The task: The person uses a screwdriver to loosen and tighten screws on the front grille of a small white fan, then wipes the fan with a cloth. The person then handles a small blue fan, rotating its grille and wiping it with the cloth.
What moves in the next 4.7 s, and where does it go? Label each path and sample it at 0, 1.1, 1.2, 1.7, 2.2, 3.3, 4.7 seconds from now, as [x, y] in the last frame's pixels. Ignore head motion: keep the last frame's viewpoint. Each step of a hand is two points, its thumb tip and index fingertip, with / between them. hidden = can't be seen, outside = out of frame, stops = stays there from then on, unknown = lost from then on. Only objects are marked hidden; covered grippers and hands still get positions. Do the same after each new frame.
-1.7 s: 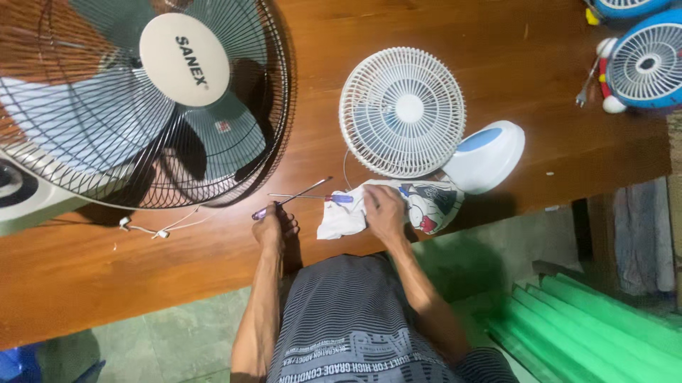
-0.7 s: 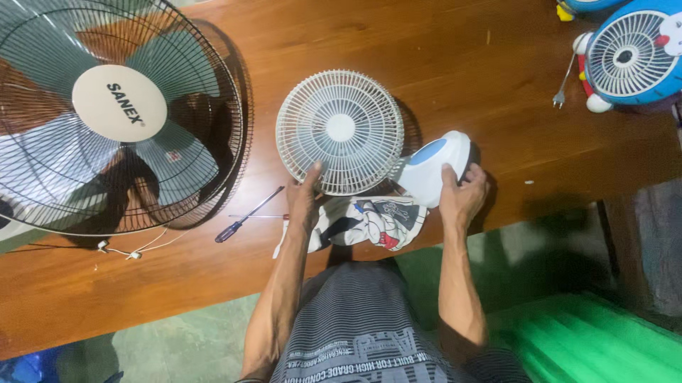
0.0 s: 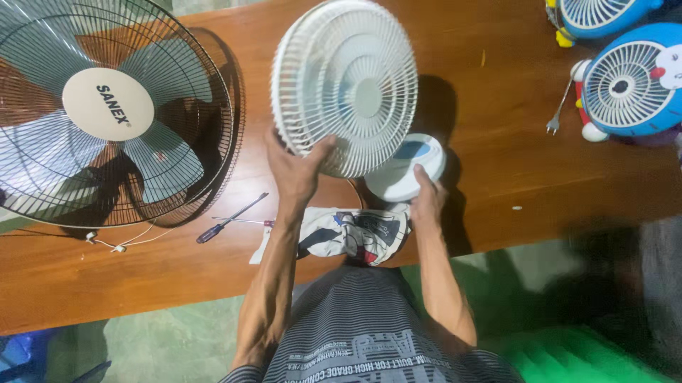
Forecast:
small white desk fan: [357, 106] [368, 90] [362, 94] [395, 111] [425, 129] [419, 145] [419, 145]
white printed cloth: [346, 235] [346, 235] [346, 235] [392, 207] [419, 201] [415, 217] [285, 229]
left hand: [331, 138]/[291, 118] [335, 132]/[292, 80] [325, 137]/[288, 84] [379, 170]/[334, 119] [407, 189]/[371, 143] [355, 251]/[362, 243] [270, 229]/[227, 213]
right hand: [419, 170]/[417, 164] [414, 188]/[411, 190] [431, 175]/[428, 179] [427, 170]/[432, 164] [400, 210]/[434, 194] [405, 235]/[425, 210] [367, 222]/[367, 216]

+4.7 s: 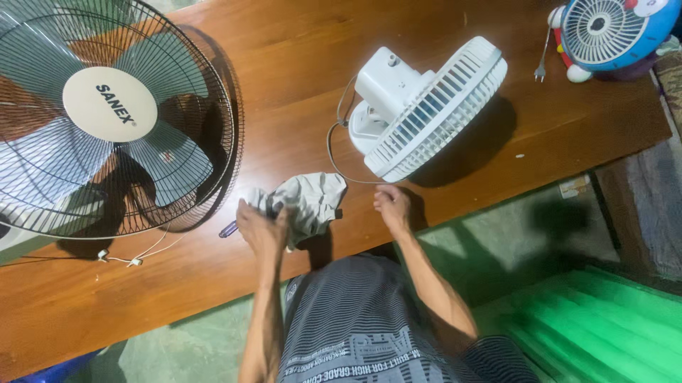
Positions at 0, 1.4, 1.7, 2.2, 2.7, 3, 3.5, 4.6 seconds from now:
small white desk fan: [422, 112] [424, 67] [438, 65] [443, 79] [455, 90] [447, 94] stops
left hand: [286, 208]/[241, 197] [425, 119]/[382, 67] [429, 133]/[390, 77] [435, 149]/[397, 95] [417, 168]/[385, 130] [409, 216]/[410, 202] [387, 174]/[401, 157] [398, 54]/[402, 46]
right hand: [378, 194]/[376, 188] [432, 198]/[431, 202] [533, 159]/[556, 168] [576, 113]/[593, 121] [446, 169]/[439, 175] [447, 161]/[442, 162] [378, 209]/[386, 179] [505, 83]/[516, 104]

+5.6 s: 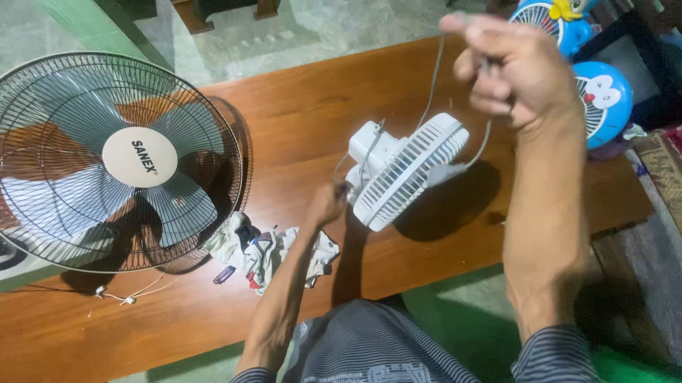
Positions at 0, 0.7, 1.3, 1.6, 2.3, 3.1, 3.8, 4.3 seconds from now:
small white desk fan: [403, 168] [403, 168] [403, 168] [403, 168] [394, 161] [374, 166] [376, 169] [384, 168]
left hand: [343, 193]/[350, 187] [341, 151]/[343, 162] [360, 181]/[359, 178] [360, 184]/[358, 180] [361, 172]/[352, 167] [347, 157]/[353, 157] [347, 163]/[346, 158] [359, 170]/[350, 167]
right hand: [478, 30]/[454, 19] [355, 251]/[340, 237] [427, 194]/[428, 187] [463, 142]/[462, 138] [375, 140]/[359, 129] [350, 149]/[347, 147] [353, 155]/[353, 139] [362, 149]/[360, 141]

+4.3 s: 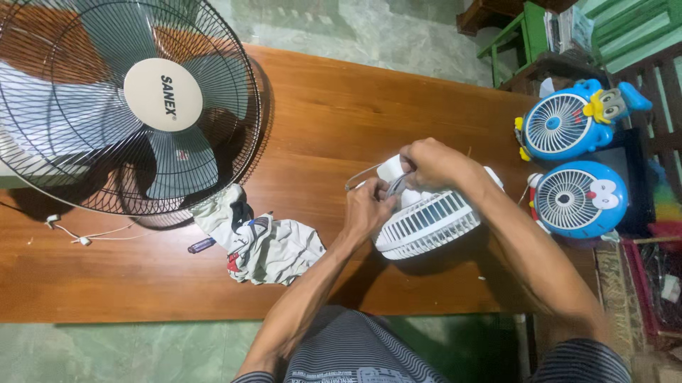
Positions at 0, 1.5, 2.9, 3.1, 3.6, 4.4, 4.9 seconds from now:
small white desk fan: [426, 213] [426, 210] [535, 123] [532, 111] [514, 110] [511, 101] [511, 101]
small blue Doraemon fan: [578, 199] [578, 199] [578, 199] [578, 199] [578, 199] outside outside
left hand: [395, 196]/[386, 188] [405, 266]/[370, 223] [571, 125]/[540, 102] [581, 101]/[547, 84] [575, 87]/[543, 71] [598, 242]/[568, 218] [640, 273]/[602, 250]
right hand: [411, 181]/[413, 172] [533, 201]/[502, 193] [636, 151]/[616, 130] [634, 144]/[606, 121] [610, 144]/[589, 124] [634, 247]/[644, 246] [645, 257]/[666, 267]

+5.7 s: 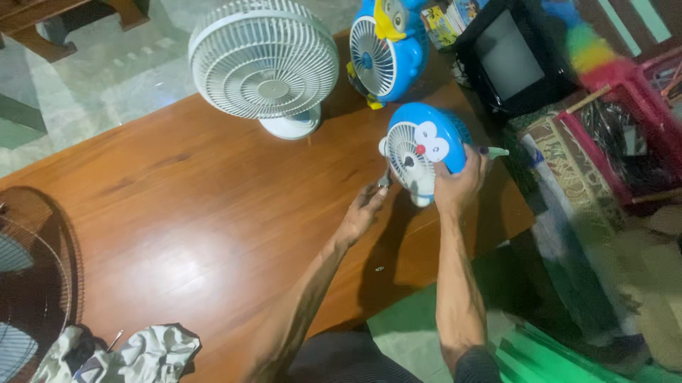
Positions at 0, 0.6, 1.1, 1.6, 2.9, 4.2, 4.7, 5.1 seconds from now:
small blue Doraemon fan: [426, 148] [300, 252] [157, 334] [112, 338] outside [95, 359] [106, 338] [66, 356]
left hand: [383, 192]/[377, 184] [273, 274]/[281, 255] [154, 351]/[175, 329] [117, 349]/[143, 325] outside/[74, 368] [121, 381]/[126, 359] [138, 360]/[142, 339] [114, 367]/[120, 347]
right hand: [438, 162]/[463, 148] [320, 262]/[339, 240] [165, 352]/[165, 328] [131, 353]/[120, 336] [193, 318]/[196, 308] [217, 253]/[210, 250] [231, 286]/[226, 280] [224, 297]/[220, 298]

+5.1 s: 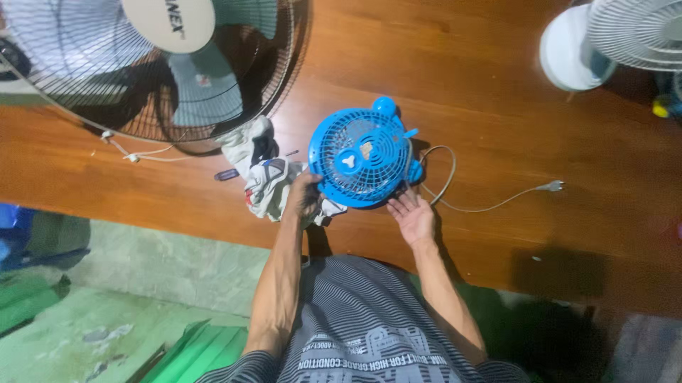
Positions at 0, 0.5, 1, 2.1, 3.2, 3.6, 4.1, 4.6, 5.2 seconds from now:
white printed cloth: [266, 173] [266, 173] [266, 173] [317, 131] [339, 200] [323, 189] [274, 172] [296, 182] [284, 163]
small blue Doraemon fan: [362, 155] [372, 140] stops
screwdriver with blue and red handle: hidden hidden hidden [281, 163] hidden hidden [235, 182] [271, 170] [347, 186]
left hand: [319, 176]/[326, 162] [299, 189]/[299, 178] [245, 202]/[249, 195] [259, 188]/[259, 180] [299, 178]/[295, 167] [280, 168]/[273, 164] [233, 187]/[229, 185] [259, 189]/[258, 188] [332, 193]/[327, 194]
right hand: [421, 193]/[405, 187] [387, 196]/[371, 201] [313, 211]/[321, 193] [349, 136]/[357, 105] [383, 229]/[371, 207] [371, 224]/[370, 197] [301, 194]/[313, 174] [296, 194]/[306, 165] [381, 166]/[367, 175]

